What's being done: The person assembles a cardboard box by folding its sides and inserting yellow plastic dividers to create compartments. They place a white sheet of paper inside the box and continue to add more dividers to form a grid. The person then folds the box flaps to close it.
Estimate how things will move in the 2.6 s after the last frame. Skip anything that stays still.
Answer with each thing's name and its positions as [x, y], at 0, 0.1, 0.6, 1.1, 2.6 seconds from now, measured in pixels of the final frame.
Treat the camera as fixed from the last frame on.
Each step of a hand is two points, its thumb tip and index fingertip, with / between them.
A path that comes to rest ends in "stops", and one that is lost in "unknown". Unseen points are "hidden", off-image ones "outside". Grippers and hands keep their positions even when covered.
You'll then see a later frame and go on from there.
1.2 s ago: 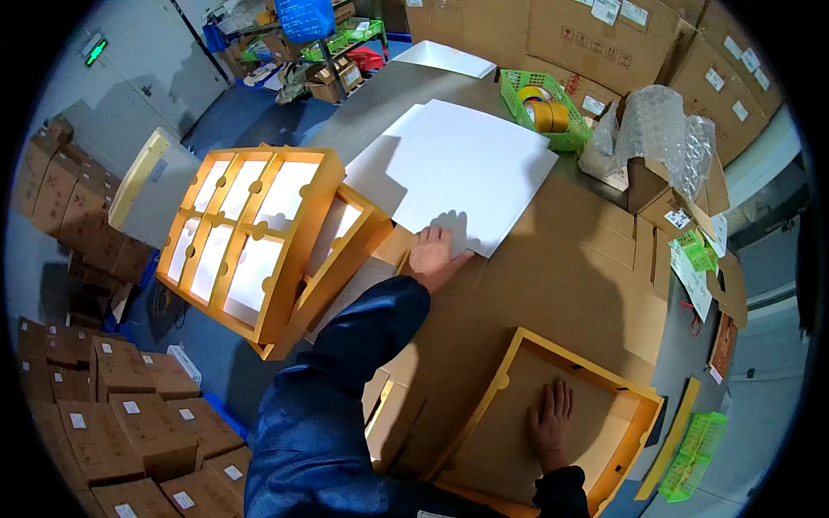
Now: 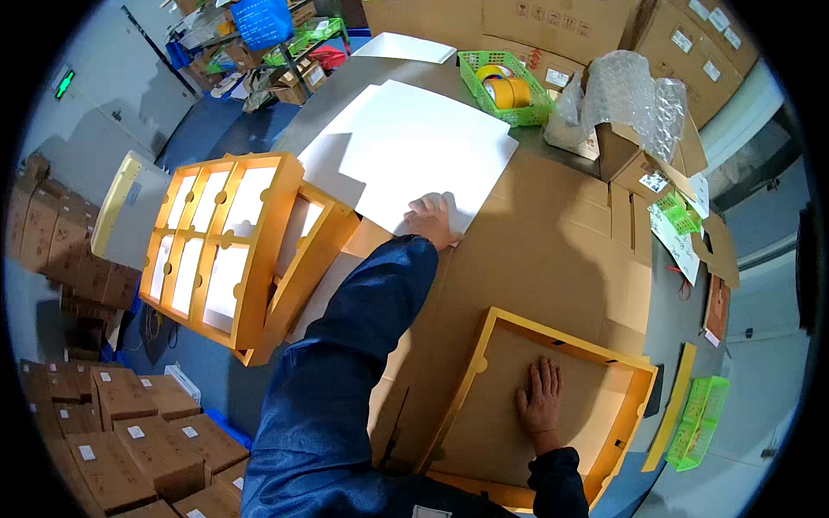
bunch of white paper sheets: [430, 153] [432, 154] [427, 148] [569, 288] [632, 492]
left hand: [459, 236]/[437, 196] [457, 235]/[437, 195] [452, 191]/[448, 186] [477, 356]/[507, 332] outside/[572, 512]
right hand: [522, 391]/[535, 366] [522, 390]/[536, 365] [523, 389]/[535, 366] [564, 381]/[564, 362] [737, 433]/[763, 385]

